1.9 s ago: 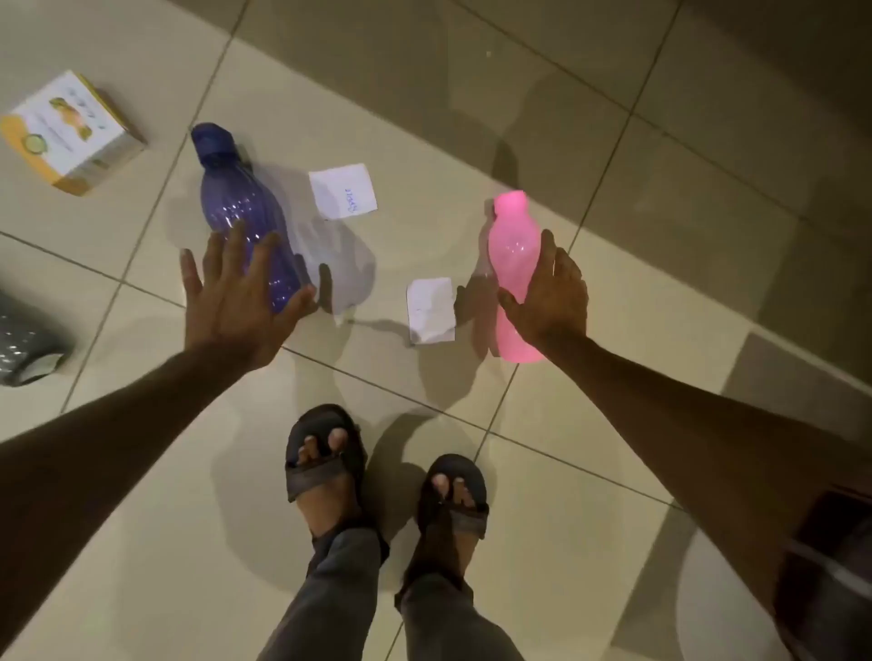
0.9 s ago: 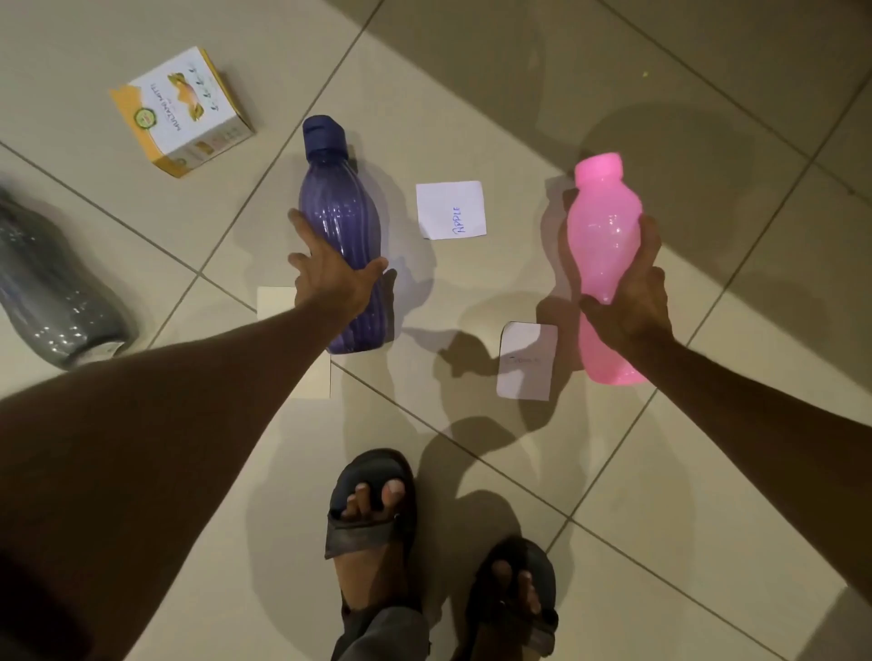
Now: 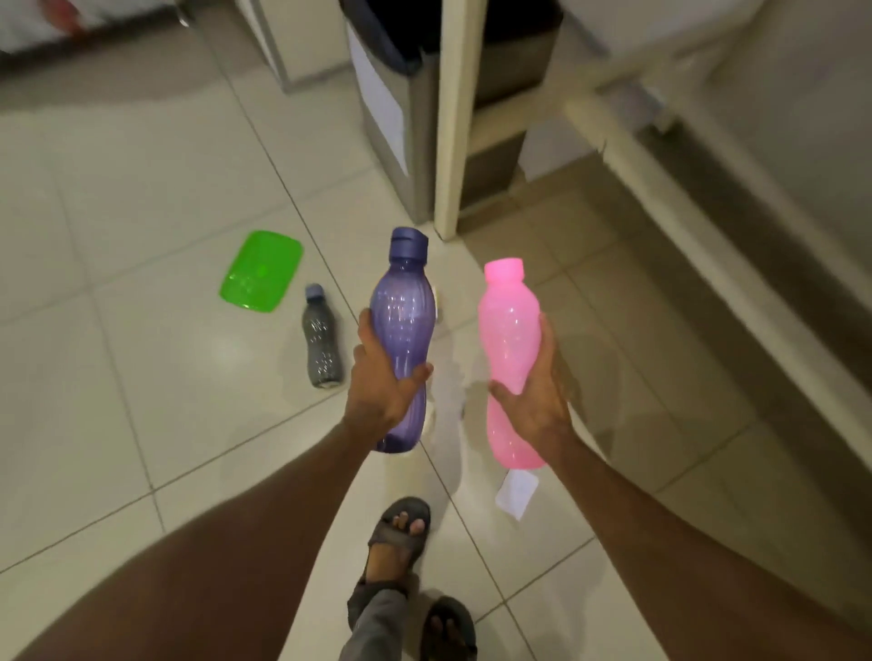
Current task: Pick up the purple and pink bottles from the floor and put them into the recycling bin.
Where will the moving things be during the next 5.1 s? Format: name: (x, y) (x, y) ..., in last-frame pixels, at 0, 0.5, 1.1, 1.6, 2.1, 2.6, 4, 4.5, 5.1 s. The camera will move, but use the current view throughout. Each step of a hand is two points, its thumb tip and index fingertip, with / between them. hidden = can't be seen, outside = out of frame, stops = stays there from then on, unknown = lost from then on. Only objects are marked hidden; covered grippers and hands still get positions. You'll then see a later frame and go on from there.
dark purple curvy bottle with flip cap: (402, 345) hidden hidden hidden outside outside outside outside outside
bright pink curvy bottle: (512, 365) (253, 291) hidden hidden outside outside outside outside outside
left hand: (430, 366)/(370, 312) outside unknown
right hand: (492, 385)/(545, 319) (157, 387)/outside unknown

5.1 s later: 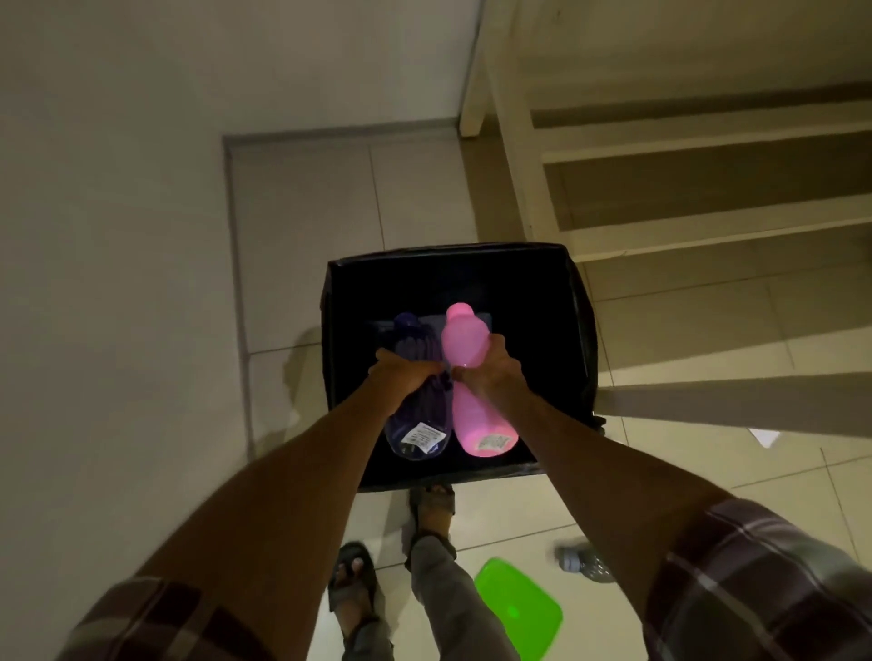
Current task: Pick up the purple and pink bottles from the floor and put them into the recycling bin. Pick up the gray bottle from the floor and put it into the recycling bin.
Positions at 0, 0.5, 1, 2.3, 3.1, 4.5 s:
dark purple curvy bottle with flip cap: (416, 391) (420, 380) (418, 364) hidden hidden hidden
bright pink curvy bottle: (473, 382) (461, 367) (450, 368) (501, 511) hidden hidden
left hand: (445, 360)/(380, 351) (437, 352)/(391, 331) (423, 384)/(411, 355) (476, 582)/(472, 508) outside (601, 625)/(586, 587)
right hand: (447, 368)/(490, 337) (442, 354)/(476, 335) (457, 382)/(469, 355) (502, 588)/(545, 535) outside (627, 610)/(625, 570)

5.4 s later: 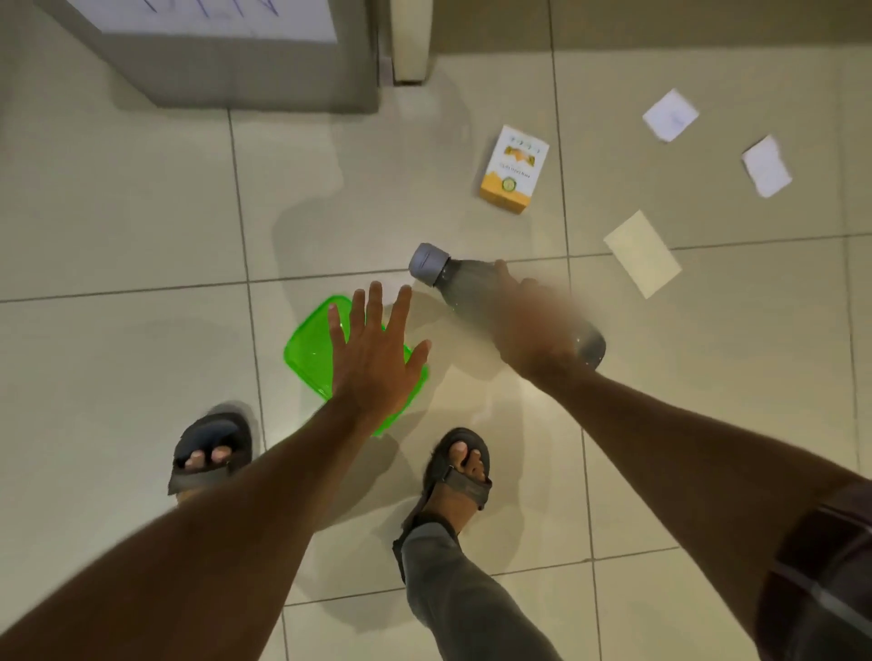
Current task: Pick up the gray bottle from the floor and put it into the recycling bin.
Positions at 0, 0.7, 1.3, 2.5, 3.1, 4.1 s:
gray curvy bottle with blue-gray cap: (508, 308) (53, 208) hidden outside outside outside
left hand: (425, 337)/(400, 283) outside unknown
right hand: (495, 334)/(505, 260) outside unknown

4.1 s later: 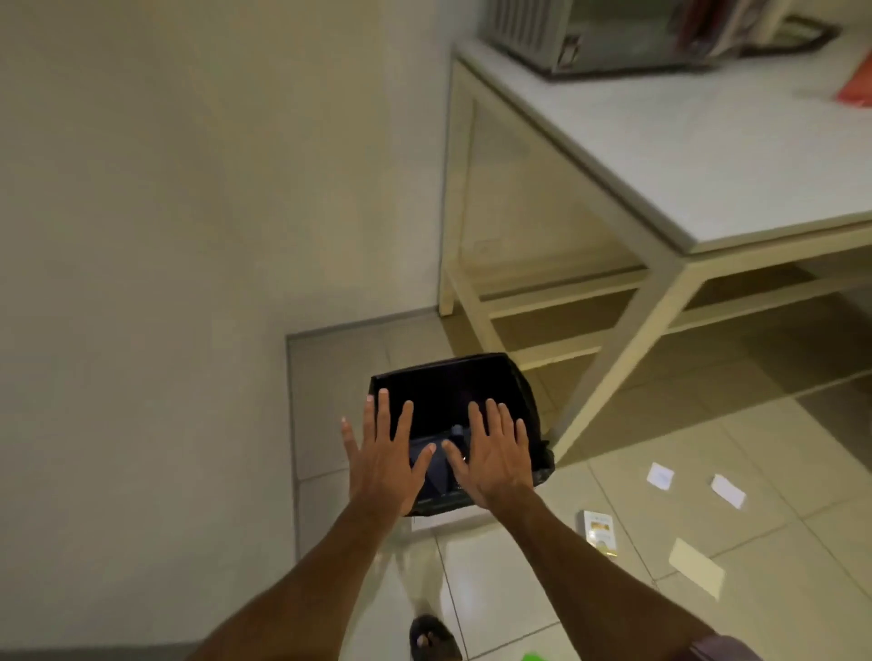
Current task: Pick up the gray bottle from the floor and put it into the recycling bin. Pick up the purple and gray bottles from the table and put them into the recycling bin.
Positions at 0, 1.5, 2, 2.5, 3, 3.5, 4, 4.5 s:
left hand: (430, 442)/(405, 398) outside outside outside outside outside outside outside
right hand: (447, 438)/(476, 398) outside outside outside outside outside outside outside

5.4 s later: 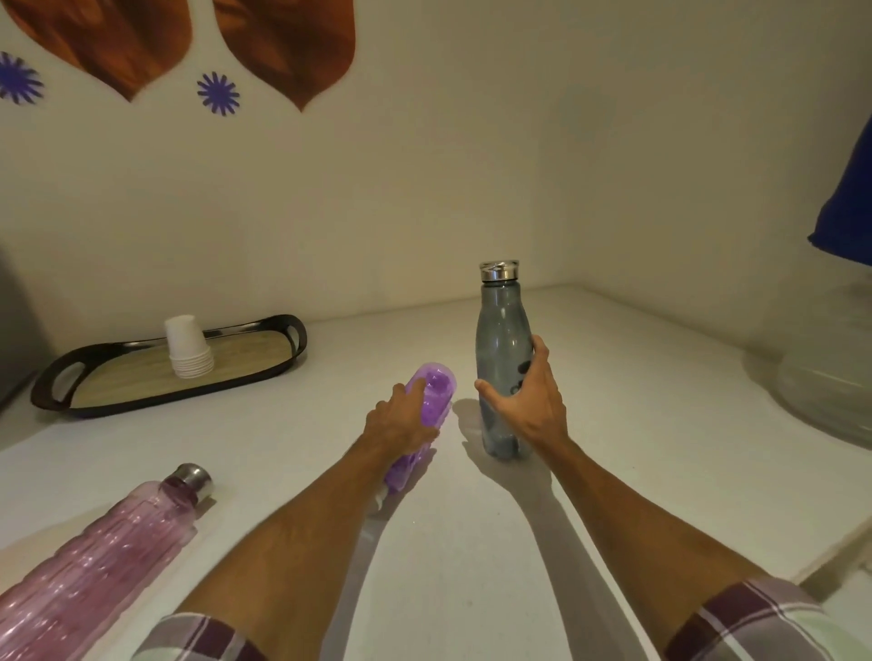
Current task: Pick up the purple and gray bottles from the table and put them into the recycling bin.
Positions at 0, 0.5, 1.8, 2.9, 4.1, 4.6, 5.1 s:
textured violet bottle with steel cap: (416, 429) (360, 445) hidden hidden hidden hidden hidden
smoky gray bottle with steel cap: (504, 363) (451, 384) hidden hidden hidden hidden hidden
left hand: (442, 427)/(420, 381) (395, 426)/(343, 368) unknown
right hand: (471, 383)/(528, 336) (419, 406)/(468, 346) unknown

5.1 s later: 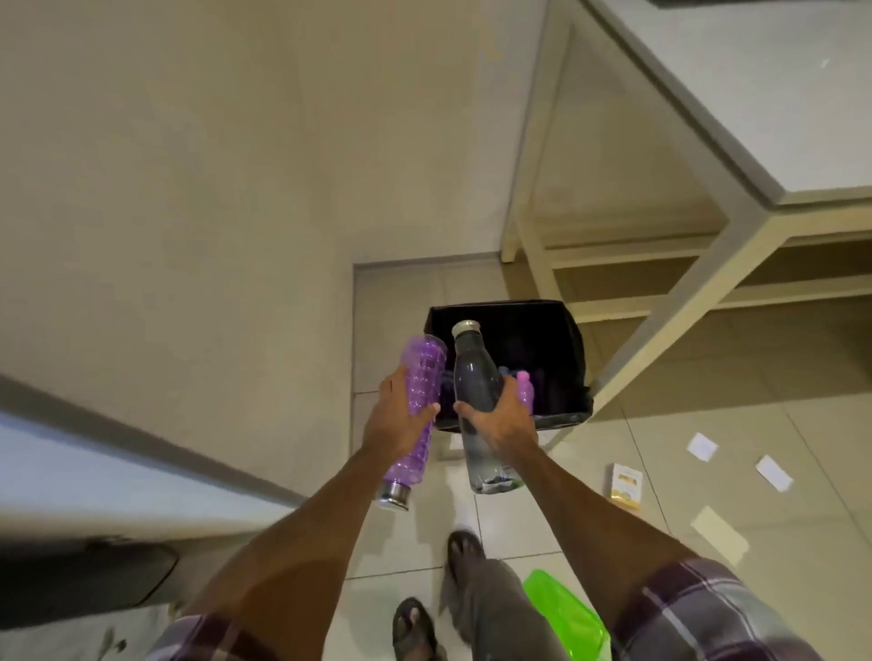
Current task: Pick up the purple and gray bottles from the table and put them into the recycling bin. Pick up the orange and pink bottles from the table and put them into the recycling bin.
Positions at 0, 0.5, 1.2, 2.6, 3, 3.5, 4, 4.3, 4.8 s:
textured violet bottle with steel cap: (414, 418) (460, 356) (475, 365) hidden hidden hidden hidden hidden hidden
smoky gray bottle with steel cap: (481, 408) (506, 362) (498, 362) hidden hidden hidden hidden hidden hidden
left hand: (440, 406)/(406, 364) (477, 347)/(452, 325) (482, 363)/(474, 345) (561, 415)/(562, 369) (775, 592)/(768, 519) outside outside outside outside
right hand: (450, 404)/(496, 379) (487, 349)/(525, 343) (486, 369)/(510, 360) (574, 420)/(614, 401) (778, 609)/(833, 597) outside outside outside outside

